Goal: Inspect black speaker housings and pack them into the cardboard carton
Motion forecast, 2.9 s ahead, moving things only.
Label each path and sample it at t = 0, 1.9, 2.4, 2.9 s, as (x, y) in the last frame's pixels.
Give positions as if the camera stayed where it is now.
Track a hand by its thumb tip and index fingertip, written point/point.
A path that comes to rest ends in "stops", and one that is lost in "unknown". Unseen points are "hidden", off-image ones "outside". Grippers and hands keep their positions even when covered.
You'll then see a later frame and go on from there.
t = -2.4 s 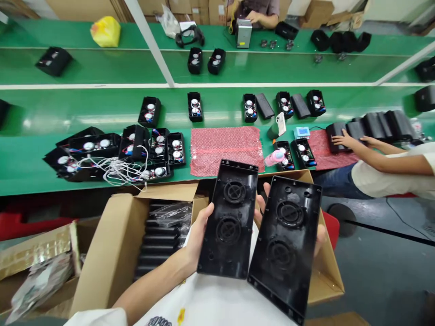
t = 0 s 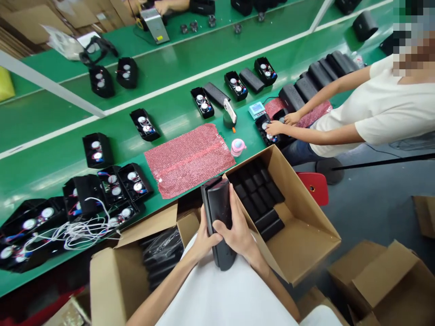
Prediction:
clear plastic wrapping: (162, 246) (170, 242) (148, 266) outside
left hand: (222, 233)/(214, 200) (178, 237)/(181, 236) (159, 271)/(159, 267) (188, 312)/(188, 310)

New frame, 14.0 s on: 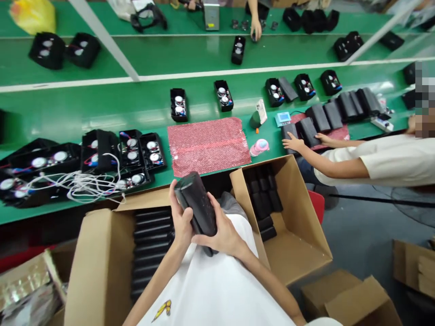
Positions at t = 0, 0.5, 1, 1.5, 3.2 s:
pair of black speaker housing halves: (197, 210) (252, 189) (277, 181) (276, 185) hidden
right hand: (190, 244)/(207, 193) (242, 211)/(256, 184) (271, 196)/(277, 179) (269, 199)/(278, 188) unknown

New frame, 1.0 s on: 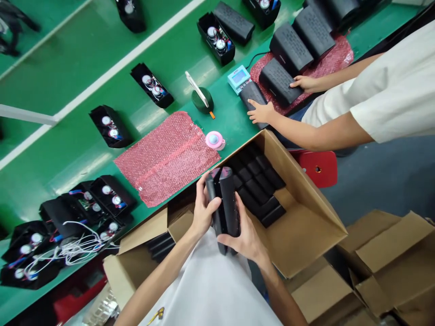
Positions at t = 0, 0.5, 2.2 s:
pair of black speaker housing halves: (224, 208) (242, 193) hidden
left hand: (219, 196)/(210, 172) (243, 196)/(233, 173) (176, 232)/(173, 225)
right hand: (215, 236)/(234, 192) (238, 214)/(252, 189) unknown

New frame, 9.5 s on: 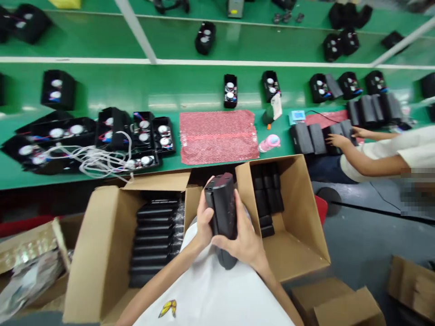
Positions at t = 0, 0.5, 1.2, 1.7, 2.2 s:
black speaker housing half: (214, 220) (275, 197) (283, 201) (277, 201) (280, 192)
black speaker housing half: (226, 218) (279, 198) (286, 201) (280, 201) (282, 192)
left hand: (209, 205)/(213, 182) (249, 189)/(245, 184) (224, 211)/(218, 216) (225, 213)/(220, 220) (227, 212)/(222, 218)
right hand: (214, 235)/(236, 191) (271, 195)/(285, 191) (280, 205)/(291, 199) (275, 204)/(283, 195) (277, 192)/(287, 192)

